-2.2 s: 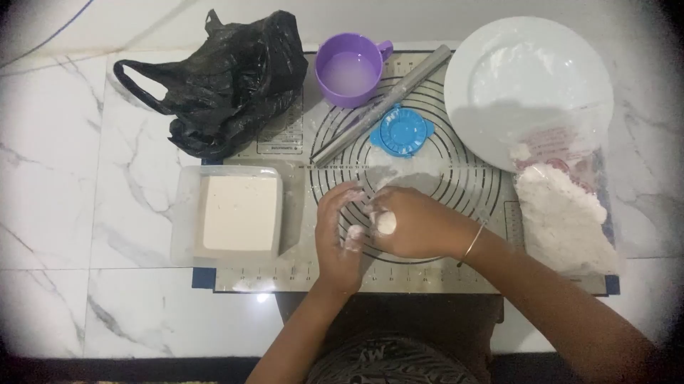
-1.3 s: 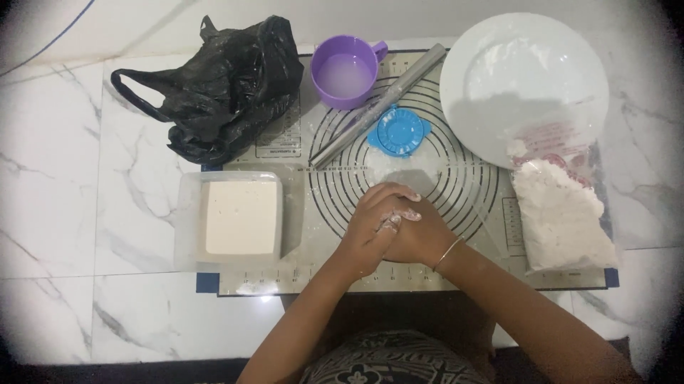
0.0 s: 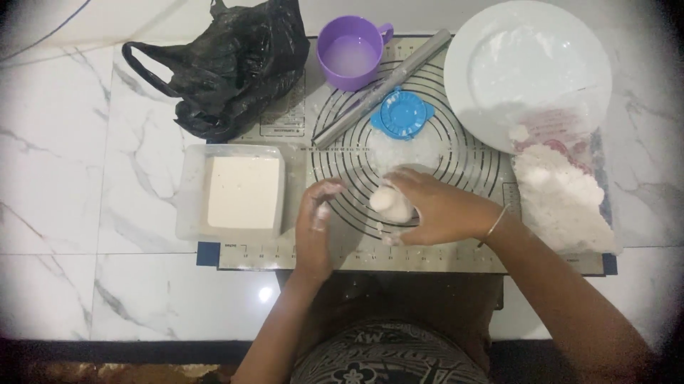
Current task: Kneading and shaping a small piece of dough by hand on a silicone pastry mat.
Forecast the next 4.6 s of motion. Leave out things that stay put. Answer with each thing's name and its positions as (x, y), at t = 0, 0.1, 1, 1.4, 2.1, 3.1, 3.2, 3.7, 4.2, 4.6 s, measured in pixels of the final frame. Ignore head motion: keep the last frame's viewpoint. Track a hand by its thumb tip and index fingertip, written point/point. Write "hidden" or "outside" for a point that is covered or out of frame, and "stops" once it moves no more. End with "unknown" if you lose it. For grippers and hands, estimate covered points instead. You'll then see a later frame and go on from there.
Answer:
white dough piece: (393, 205) (390, 202) (388, 197) (391, 197) (413, 213) (388, 219) (388, 218) (397, 196) (398, 181) (385, 180)
left hand: (324, 206)/(340, 187) (358, 224)/(356, 196) (375, 228)/(375, 222) (369, 222)/(369, 221) (372, 211)/(371, 209) (373, 197)/(373, 188) (370, 190)/(368, 178) (362, 206)/(364, 195) (351, 194)/(349, 178) (345, 183)/(343, 165)
right hand: (387, 242)/(382, 180) (383, 207)/(374, 165) (374, 197)/(373, 180) (376, 198)/(372, 181) (397, 246)/(425, 186) (364, 232)/(384, 197) (365, 231)/(386, 196) (380, 200)/(389, 183) (392, 212)/(396, 143) (363, 203)/(363, 159)

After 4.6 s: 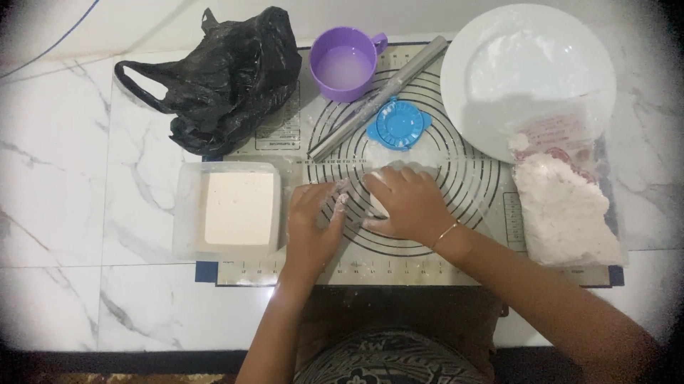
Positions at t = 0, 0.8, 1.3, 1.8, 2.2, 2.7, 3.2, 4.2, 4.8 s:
white dough piece: (385, 195) (377, 188) (377, 179) (384, 190) (384, 188) (401, 189) (396, 189) (409, 187) (377, 170)
left hand: (344, 203)/(341, 184) (328, 182)/(336, 174) (364, 233)/(345, 196) (375, 222)/(355, 164) (389, 217)/(382, 151) (364, 212)/(397, 182) (369, 199)/(387, 170) (385, 202)/(418, 173) (383, 186)/(379, 141)
right hand: (364, 218)/(363, 175) (359, 195)/(365, 175) (363, 187)/(370, 174) (390, 189)/(382, 161) (393, 190)/(380, 158) (416, 233)/(411, 167) (398, 198)/(401, 164) (432, 243)/(443, 202) (376, 262)/(398, 211)

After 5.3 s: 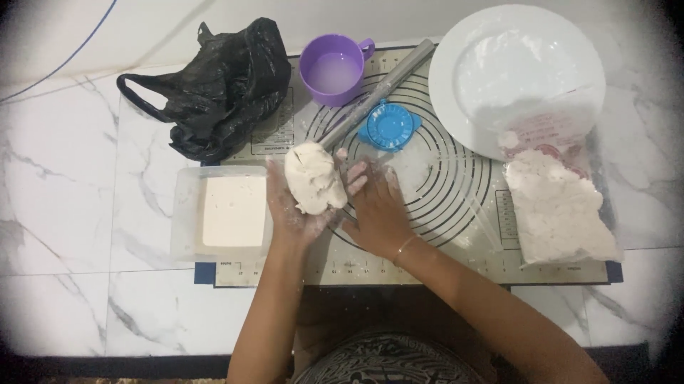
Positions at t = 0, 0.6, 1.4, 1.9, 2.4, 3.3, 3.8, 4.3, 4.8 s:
white dough piece: (314, 178) (333, 174) (388, 201) (358, 204) (355, 198) (350, 195) (350, 196) (393, 198) (400, 196)
left hand: (266, 153)/(323, 135) (321, 153)/(341, 155) (399, 237)/(380, 167) (430, 227)/(403, 190) (413, 201)/(405, 192) (416, 196)/(405, 188) (418, 196)/(407, 186) (409, 202)/(388, 177) (401, 185)/(387, 182)
right hand: (339, 220)/(351, 175) (380, 197)/(373, 174) (427, 163)/(400, 170) (434, 181)/(432, 166) (431, 203)/(433, 189) (426, 207)/(426, 190) (426, 216)/(428, 198) (425, 213)/(426, 192) (429, 189)/(428, 173)

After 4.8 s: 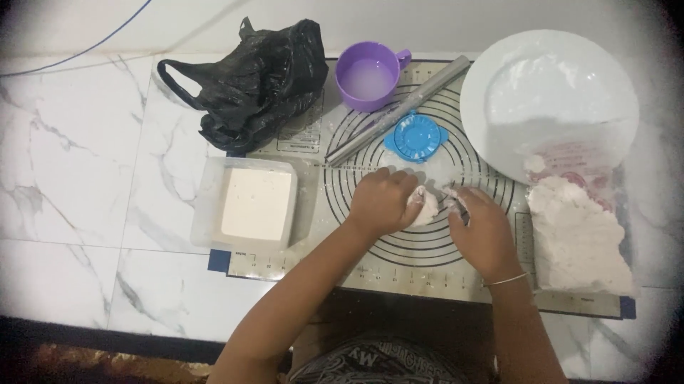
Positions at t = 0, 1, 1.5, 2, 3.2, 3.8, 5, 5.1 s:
white dough piece: (421, 207) (385, 201) (384, 195) (379, 199) (381, 189) (378, 187) (422, 216) (424, 215)
left hand: (423, 197)/(409, 192) (320, 177)/(357, 153) (332, 161)/(372, 152) (334, 154)/(371, 152) (329, 154)/(362, 156) (337, 150)/(368, 155) (426, 225)/(403, 197) (428, 217)/(405, 196)
right hand: (451, 204)/(451, 188) (372, 226)/(387, 177) (379, 198)/(393, 185) (387, 193)/(396, 188) (370, 200)/(391, 175) (372, 187)/(387, 174) (495, 197)/(458, 186) (491, 195)/(453, 197)

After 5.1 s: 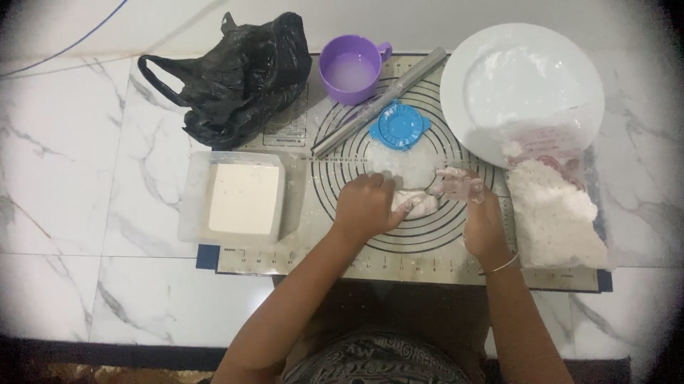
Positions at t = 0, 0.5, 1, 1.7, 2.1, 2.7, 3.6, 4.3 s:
white dough piece: (410, 202) (416, 202) (412, 204) (418, 189) (417, 191) (391, 184) (390, 170) (354, 170)
left hand: (415, 203)/(391, 184) (409, 193)/(391, 189) (423, 216)/(413, 175) (427, 186)/(409, 173) (416, 184)/(410, 153) (296, 178)/(327, 131) (245, 205)/(308, 152) (242, 210)/(309, 159)
right hand: (474, 175)/(438, 181) (457, 183)/(451, 186) (438, 190)/(437, 174) (442, 170)/(429, 166) (448, 177)/(437, 169) (342, 196)/(361, 164) (343, 170)/(360, 165) (342, 179)/(358, 158)

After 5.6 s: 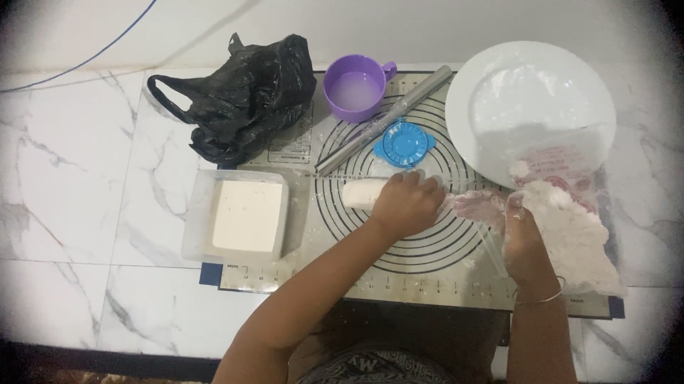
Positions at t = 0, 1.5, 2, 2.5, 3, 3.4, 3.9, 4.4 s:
white dough piece: (376, 194) (378, 193) (398, 200) (377, 189) (374, 191) (372, 188) (381, 194) (398, 199)
left hand: (436, 201)/(431, 199) (441, 205)/(429, 201) (419, 221)/(429, 181) (340, 179)/(347, 157) (324, 176)/(346, 163) (323, 176)/(346, 167) (379, 200)/(381, 177) (424, 220)/(406, 180)
right hand: (506, 184)/(456, 199) (530, 206)/(467, 215) (498, 206)/(460, 211) (367, 200)/(393, 174) (376, 188)/(391, 176) (383, 177)/(392, 177) (385, 199)/(393, 188) (460, 167)/(450, 168)

